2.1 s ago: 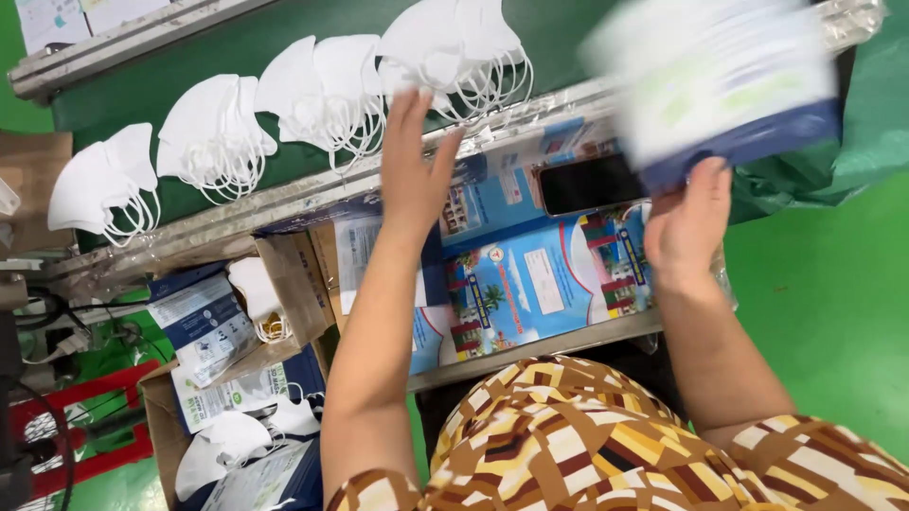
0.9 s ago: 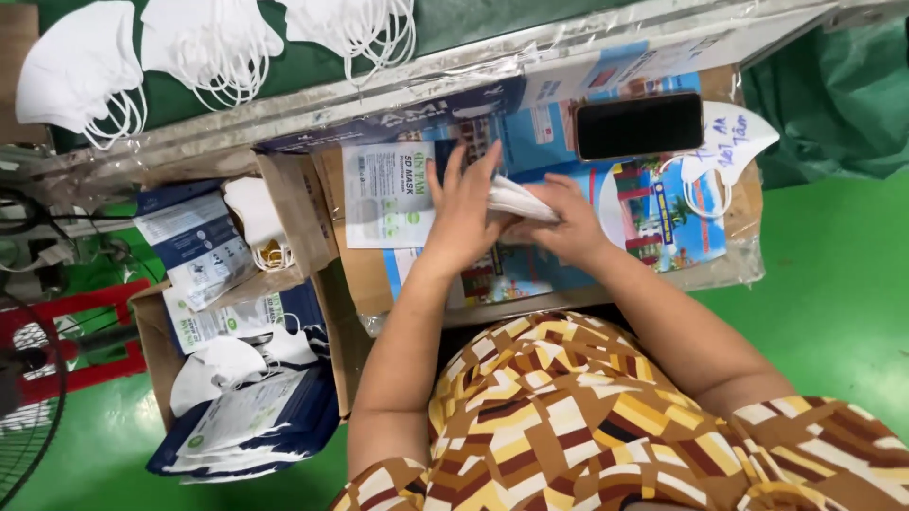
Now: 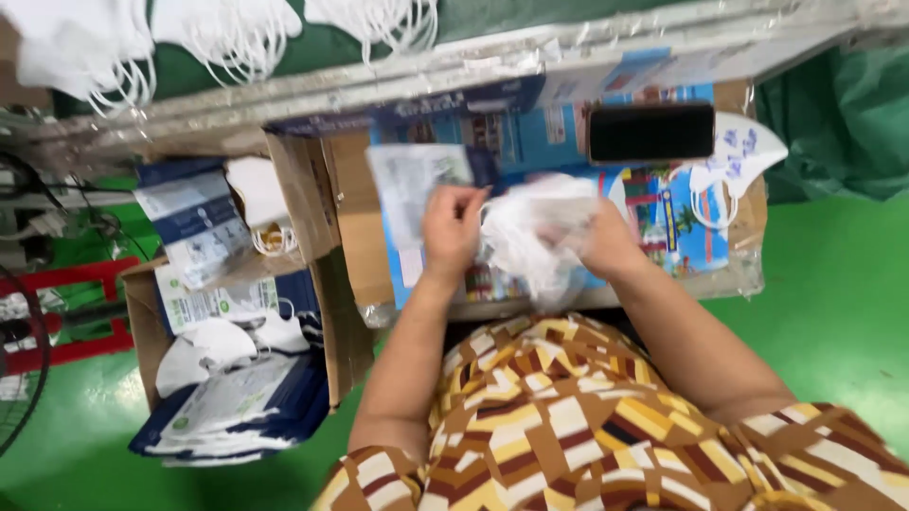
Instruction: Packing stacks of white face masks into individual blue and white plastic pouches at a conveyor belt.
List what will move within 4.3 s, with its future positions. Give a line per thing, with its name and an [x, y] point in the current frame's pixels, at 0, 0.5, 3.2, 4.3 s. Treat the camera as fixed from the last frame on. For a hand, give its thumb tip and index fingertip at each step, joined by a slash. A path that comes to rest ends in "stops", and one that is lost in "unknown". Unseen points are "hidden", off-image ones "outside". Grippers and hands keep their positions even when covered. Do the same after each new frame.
stack of white face masks: [540, 234] [535, 190] hidden hidden
blue and white mask pouch: [426, 187] [461, 211] hidden hidden
stack of blue and white pouches: hidden hidden [234, 322] [396, 176]
left hand: [479, 197]/[472, 195] [517, 210]/[504, 216] [299, 343]/[288, 333] [409, 196]/[399, 195]
right hand: [532, 229]/[529, 196] [530, 227]/[525, 213] [502, 258]/[487, 245] unknown

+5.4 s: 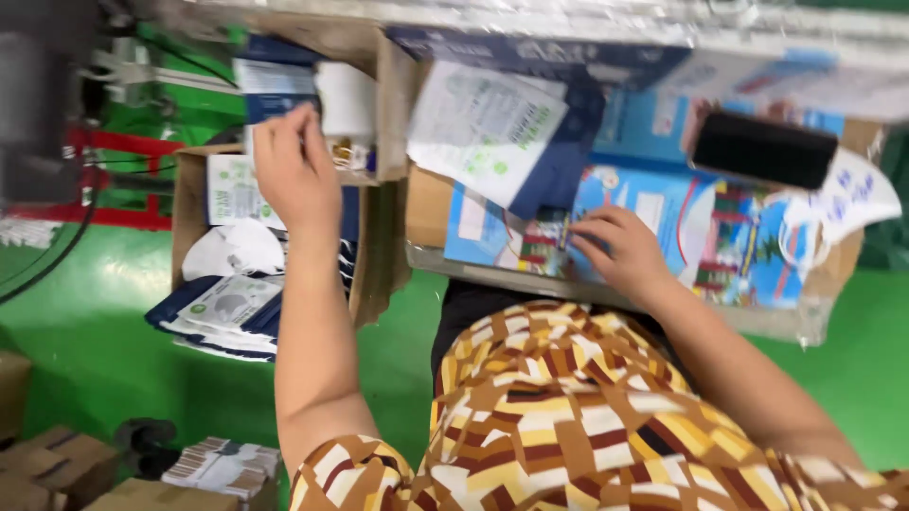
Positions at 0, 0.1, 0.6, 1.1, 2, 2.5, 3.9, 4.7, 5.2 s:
stack of white face masks: hidden hidden hidden outside [630, 182] [677, 237] hidden hidden hidden
blue and white mask pouch: [504, 135] [504, 135] [504, 135] [504, 135] [504, 135] [505, 137] [592, 231] outside hidden
stack of white face masks: hidden hidden hidden outside outside outside outside outside [684, 128]
left hand: [338, 133]/[334, 122] [433, 181]/[426, 168] [469, 218]/[458, 218] [538, 43]/outside [574, 207]/[569, 115] [535, 190]/[544, 158] [608, 201]/[603, 191] outside [645, 138]/[651, 117]
right hand: [577, 237]/[576, 223] [570, 233]/[572, 220] [607, 226]/[606, 215] [619, 235]/[621, 226] [638, 203]/[658, 171] [685, 252]/[674, 230] [606, 257]/[602, 233] [776, 173]/[759, 161] [755, 183]/[758, 135]

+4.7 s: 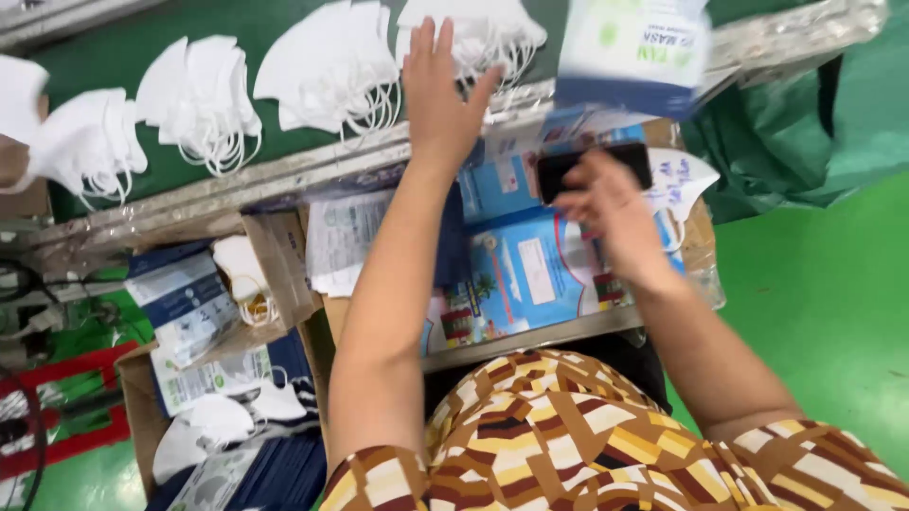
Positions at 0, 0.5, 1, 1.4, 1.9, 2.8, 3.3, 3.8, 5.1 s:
stack of white face masks: [476, 34] [524, 170] [507, 258] [600, 240] [547, 307] [506, 239] hidden hidden hidden
blue and white mask pouch: [362, 238] [362, 238] [362, 238] [376, 245] [374, 232] [434, 254] [486, 302] [503, 304] [789, 68]
left hand: [485, 77]/[441, 26] [492, 194]/[491, 174] [489, 283]/[486, 220] [434, 249]/[425, 227] [421, 224]/[412, 231] [481, 256]/[474, 250] [487, 262]/[482, 259] [492, 273]/[490, 265] [457, 252]/[454, 228]
right hand: [604, 179]/[589, 175] [584, 199]/[572, 159] [497, 281]/[501, 234] [556, 245]/[548, 234] [540, 282]/[517, 271] [506, 278]/[503, 275] [513, 301]/[510, 298] [505, 271]/[504, 265] [840, 64]/[804, 59]

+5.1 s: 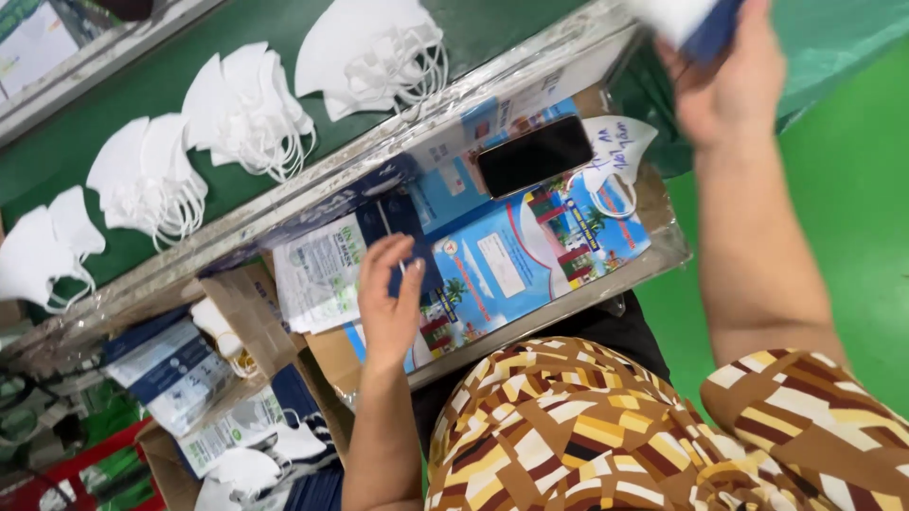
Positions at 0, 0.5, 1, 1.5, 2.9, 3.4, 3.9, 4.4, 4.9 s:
green woven sack: [810, 64] [808, 41] [800, 12] outside outside [676, 89] stops
stack of white face masks: [369, 57] [369, 57] [369, 57] [369, 57] [369, 57] outside [456, 234] [468, 251] [487, 227]
left hand: [416, 266]/[407, 243] [410, 295]/[405, 277] [431, 297]/[428, 282] [455, 302]/[452, 283] [423, 272]/[419, 253] [392, 35]/outside [431, 279]/[397, 225] [456, 289]/[442, 228] [382, 255]/[363, 242]
right hand: [753, 2]/[718, 3] [836, 26]/outside [754, 75]/[753, 52] [742, 74]/[859, 11] outside [566, 37]/outside [487, 233]/[479, 204] [468, 279]/[457, 256] [497, 239]/[486, 218]

